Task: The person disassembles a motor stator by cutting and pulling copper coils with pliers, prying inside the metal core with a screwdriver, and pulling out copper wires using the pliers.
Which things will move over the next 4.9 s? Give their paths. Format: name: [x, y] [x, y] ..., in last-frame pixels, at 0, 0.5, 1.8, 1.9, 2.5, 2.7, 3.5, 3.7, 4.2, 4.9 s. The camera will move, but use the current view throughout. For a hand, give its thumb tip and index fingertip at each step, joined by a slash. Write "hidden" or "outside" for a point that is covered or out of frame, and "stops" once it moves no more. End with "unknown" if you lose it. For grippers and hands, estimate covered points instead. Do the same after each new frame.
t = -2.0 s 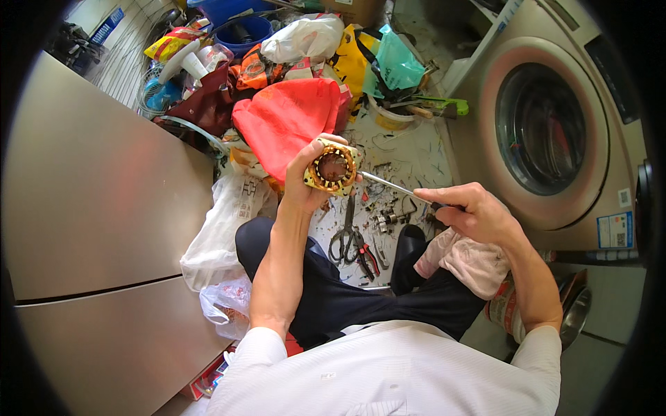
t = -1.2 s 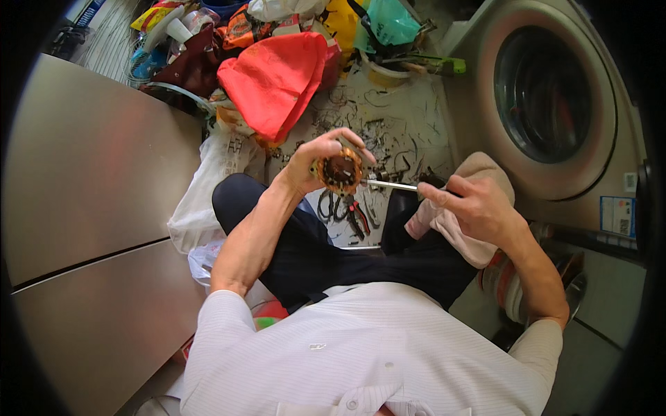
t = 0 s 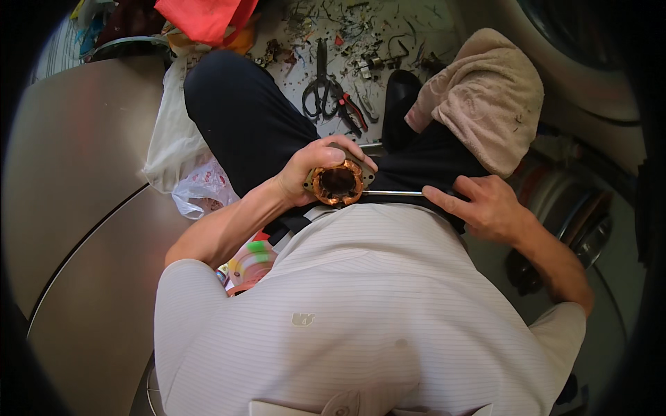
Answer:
motor stator with copper coils: [338, 182] [337, 179] [328, 161] [323, 154] [311, 141] [313, 139] [314, 137] [321, 128] [335, 121] [340, 145]
black-handled screwdriver: [414, 193] [410, 196] [389, 197] [396, 194] [387, 176] [393, 178] [391, 159] [399, 147] [410, 138] [381, 156]
left hand: [339, 150]/[360, 155] [336, 144]/[360, 152] [303, 121]/[353, 133] [300, 116]/[346, 124] [290, 106]/[330, 103] [282, 105]/[326, 101] [290, 101]/[324, 98] [298, 95]/[328, 92] [319, 94]/[337, 91] [327, 109]/[353, 109]
right hand: [457, 209]/[429, 190] [450, 210]/[424, 193] [426, 207]/[401, 189] [432, 207]/[408, 189] [438, 202]/[402, 179] [449, 213]/[413, 182] [432, 180]/[402, 157] [439, 170]/[408, 147] [456, 168]/[422, 139] [426, 175]/[389, 151]

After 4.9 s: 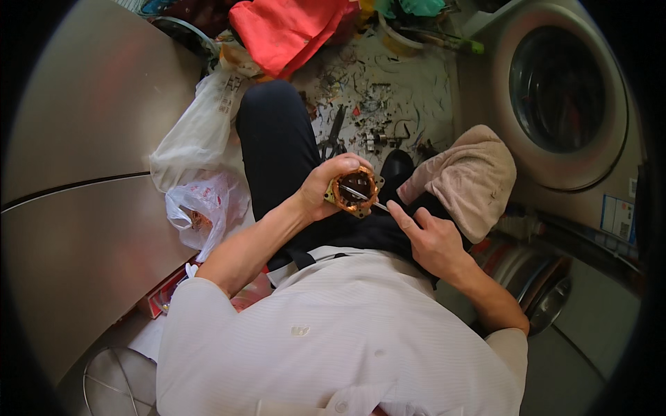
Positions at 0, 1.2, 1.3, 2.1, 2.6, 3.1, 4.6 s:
motor stator with copper coils: [355, 189] [350, 180] [348, 180] [343, 175] [346, 169] [350, 165] [339, 152]
black-handled screwdriver: [383, 207] [390, 207] [389, 208] [392, 204] [390, 201] [393, 202] [388, 185]
left hand: [354, 157]/[371, 164] [346, 149]/[364, 158] [343, 148]/[360, 155] [340, 142]/[359, 152] [346, 143]/[357, 147] [362, 152]/[362, 150] [331, 134]/[355, 131]
right hand: [415, 229]/[392, 203] [411, 230]/[402, 206] [410, 230]/[400, 206] [420, 221]/[402, 213] [410, 211]/[412, 219] [406, 210]/[415, 226] [401, 202]/[416, 206]

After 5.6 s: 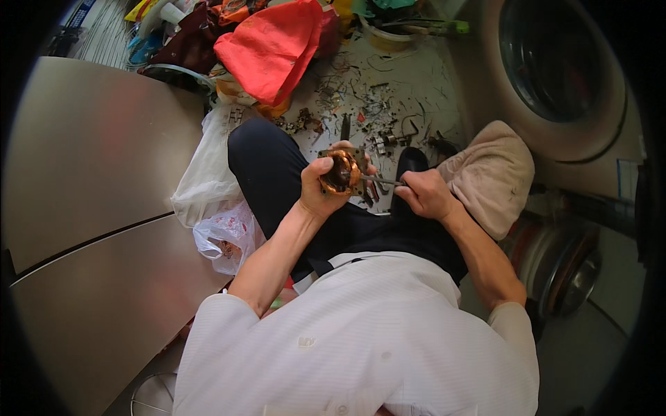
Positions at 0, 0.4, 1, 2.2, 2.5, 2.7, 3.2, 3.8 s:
motor stator with copper coils: [341, 172] [344, 174] [356, 174] [346, 160] [290, 95] [289, 74] [310, 81] [312, 80]
black-handled screwdriver: [387, 182] [393, 177] [398, 180] [398, 164] [391, 145] [385, 195] [367, 185] [367, 185]
red and black pliers: [369, 188] [369, 188] [369, 188] [369, 188] [369, 188] [369, 188] [360, 176] [364, 179]
left hand: [326, 165]/[350, 147] [327, 164]/[348, 147] [327, 143]/[360, 149] [335, 140]/[343, 137] [262, 77]/[293, 71] [265, 57]/[294, 54] [280, 62]/[308, 62] [288, 61]/[315, 62]
right hand: [396, 190]/[412, 190] [395, 191]/[410, 193] [399, 199]/[415, 202] [408, 186]/[424, 183] [391, 158]/[399, 164] [387, 188]/[392, 190] [362, 194]/[374, 186] [369, 194]/[376, 189]

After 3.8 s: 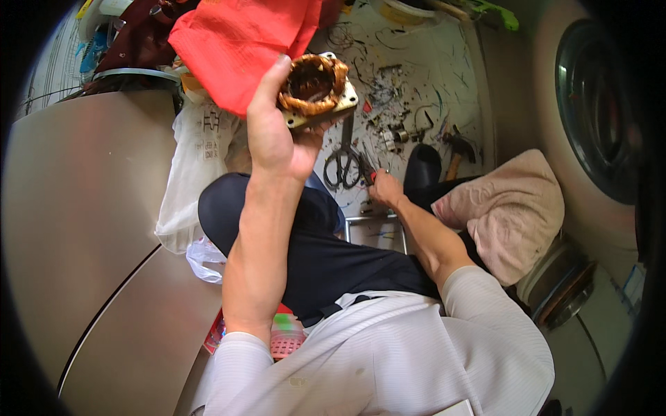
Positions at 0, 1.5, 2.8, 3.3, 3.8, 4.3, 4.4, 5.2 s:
motor stator with copper coils: [314, 89] [350, 109] [382, 125] [401, 164] [400, 196] [397, 209] [397, 213] [387, 189]
red and black pliers: [369, 174] [398, 250] [426, 232] [460, 240] [453, 276] [431, 307] [426, 314] [418, 311]
left hand: [273, 62]/[317, 57] [315, 71]/[346, 62] [342, 103]/[385, 74] [402, 206]/[423, 124] [397, 201]/[400, 135] [386, 173]/[409, 184] [392, 177]/[407, 186] [354, 150]/[383, 149]
right hand: [374, 187]/[381, 179] [394, 224]/[369, 223] [391, 221]/[394, 219] [445, 234]/[447, 220] [428, 266]/[438, 267] [407, 291]/[417, 291] [404, 297]/[415, 297] [400, 288]/[393, 284]

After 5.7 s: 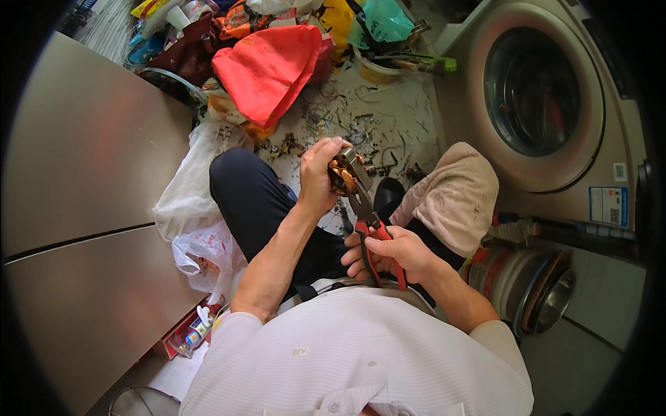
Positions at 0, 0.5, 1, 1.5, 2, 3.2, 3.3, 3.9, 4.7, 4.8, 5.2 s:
motor stator with copper coils: [349, 173] [362, 168] [360, 143] [372, 146] [371, 150] [369, 176] [368, 176] [366, 167] [351, 167] [355, 166] [363, 162]
red and black pliers: [370, 228] [378, 227] [360, 211] [387, 207] [381, 190] [393, 212] [393, 211] [386, 194] [372, 184] [376, 184] [387, 189]
left hand: [336, 142]/[349, 147] [354, 130]/[365, 140] [361, 105]/[374, 118] [360, 112]/[381, 118] [361, 124]/[359, 130] [356, 153]/[388, 153] [356, 154]/[386, 153] [354, 146]/[372, 144] [341, 145]/[354, 148] [344, 144]/[359, 147] [352, 141]/[369, 140]
right hand: [367, 239]/[353, 244] [370, 249]/[358, 258] [351, 244]/[352, 258] [383, 233]/[388, 249] [367, 195]/[367, 210] [384, 225]/[385, 222] [383, 224]/[385, 221] [380, 202]/[385, 199] [372, 192]/[377, 194] [374, 194]/[379, 195] [378, 207]/[382, 207]

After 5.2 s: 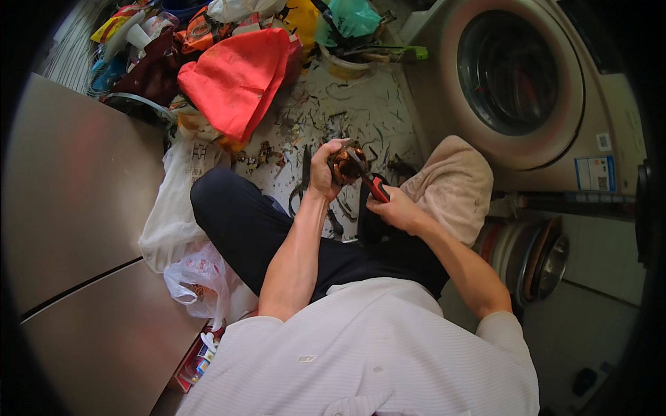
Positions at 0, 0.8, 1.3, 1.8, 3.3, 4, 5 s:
motor stator with copper coils: [348, 163] [338, 153] [348, 142] [348, 146] [336, 147] [335, 155] [335, 161]
red and black pliers: [376, 186] [358, 197] [370, 178] [379, 183] [400, 160] [391, 158] [376, 193]
left hand: [335, 143]/[351, 139] [319, 134]/[345, 130] [324, 132]/[346, 121] [334, 128]/[338, 116] [322, 126]/[339, 123] [330, 131]/[349, 141] [325, 145]/[324, 143]
right hand: [369, 206]/[372, 205] [350, 219]/[358, 219] [364, 192]/[352, 198] [383, 201]/[363, 215] [429, 181]/[422, 158] [407, 162]/[393, 135] [375, 205]/[378, 198]

